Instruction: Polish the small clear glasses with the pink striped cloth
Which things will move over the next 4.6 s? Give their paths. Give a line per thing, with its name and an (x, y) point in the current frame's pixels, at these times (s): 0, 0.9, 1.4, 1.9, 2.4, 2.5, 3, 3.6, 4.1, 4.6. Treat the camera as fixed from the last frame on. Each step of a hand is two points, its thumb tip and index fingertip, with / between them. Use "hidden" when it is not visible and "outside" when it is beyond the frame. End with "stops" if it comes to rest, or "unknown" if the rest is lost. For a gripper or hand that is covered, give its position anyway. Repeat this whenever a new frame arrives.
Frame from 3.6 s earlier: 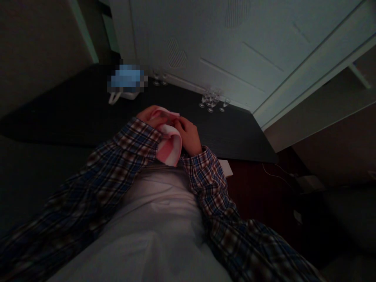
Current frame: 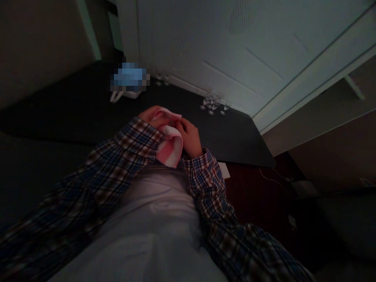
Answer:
right hand: (177, 122)/(172, 125) (177, 122)/(172, 125) (178, 121)/(172, 126) (173, 122)/(173, 121) stops

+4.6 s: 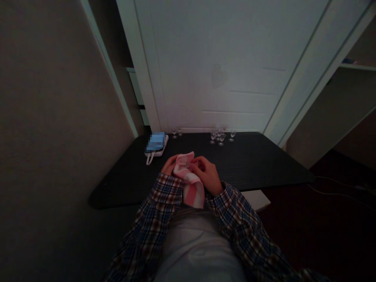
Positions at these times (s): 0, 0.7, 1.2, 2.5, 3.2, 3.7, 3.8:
left hand: (183, 166)/(184, 161) (190, 168)/(191, 167) (182, 164)/(180, 161) (181, 162)/(180, 161) (179, 163)/(177, 160) stops
right hand: (192, 166)/(192, 164) (197, 164)/(194, 165) (195, 165)/(193, 158) (191, 166)/(193, 161) (191, 166)/(195, 156) (191, 168)/(191, 162) (191, 168)/(191, 163)

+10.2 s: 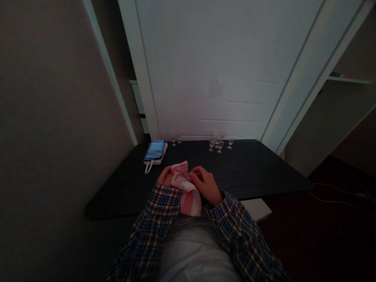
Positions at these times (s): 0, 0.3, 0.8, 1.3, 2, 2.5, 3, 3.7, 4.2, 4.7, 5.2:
right hand: (190, 174)/(190, 175) (191, 173)/(190, 174) (188, 177)/(189, 171) (190, 174)/(189, 178) (190, 175)/(191, 170) (191, 174)/(190, 174) (189, 176)/(191, 168) (190, 176)/(192, 166) (190, 175)/(191, 169) (190, 175)/(191, 167) (190, 175)/(189, 171)

